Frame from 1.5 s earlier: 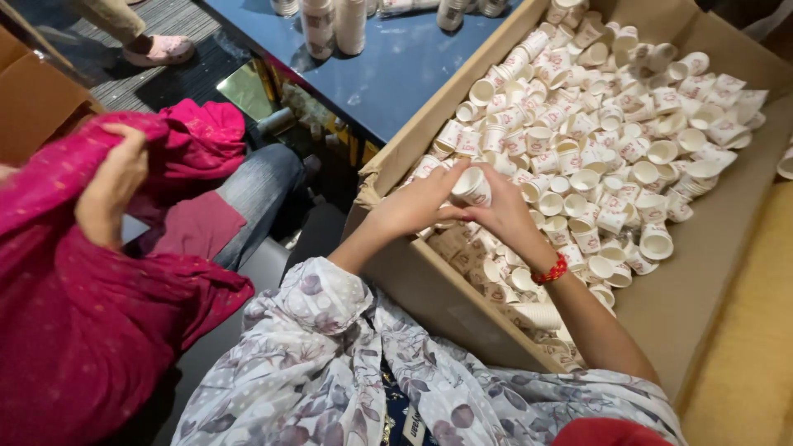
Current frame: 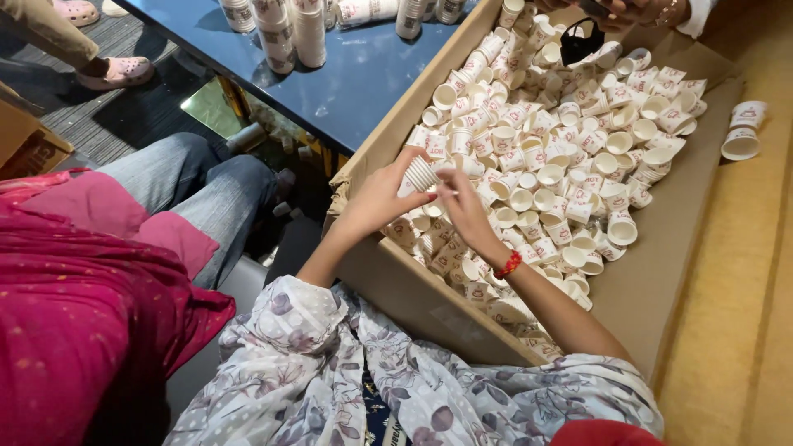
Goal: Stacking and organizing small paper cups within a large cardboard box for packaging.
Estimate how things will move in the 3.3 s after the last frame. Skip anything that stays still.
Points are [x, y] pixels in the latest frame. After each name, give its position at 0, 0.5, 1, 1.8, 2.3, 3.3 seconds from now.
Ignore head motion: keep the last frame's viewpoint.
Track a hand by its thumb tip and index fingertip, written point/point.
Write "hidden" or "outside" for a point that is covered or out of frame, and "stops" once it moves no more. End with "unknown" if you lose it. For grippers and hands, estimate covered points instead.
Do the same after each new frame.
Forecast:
stack of nested white paper cups: [420, 176] [419, 205] [417, 221] [442, 214] [434, 194] [442, 191]
left hand: [433, 199]/[427, 154] [420, 227]/[417, 191] [402, 244]/[416, 204] [429, 243]/[465, 191] [436, 226]/[446, 159] [440, 222]/[454, 157]
right hand: [441, 192]/[433, 179] [422, 242]/[424, 225] [441, 221]/[439, 200] [447, 204]/[445, 186] [461, 186]/[450, 166] [491, 179]/[487, 169]

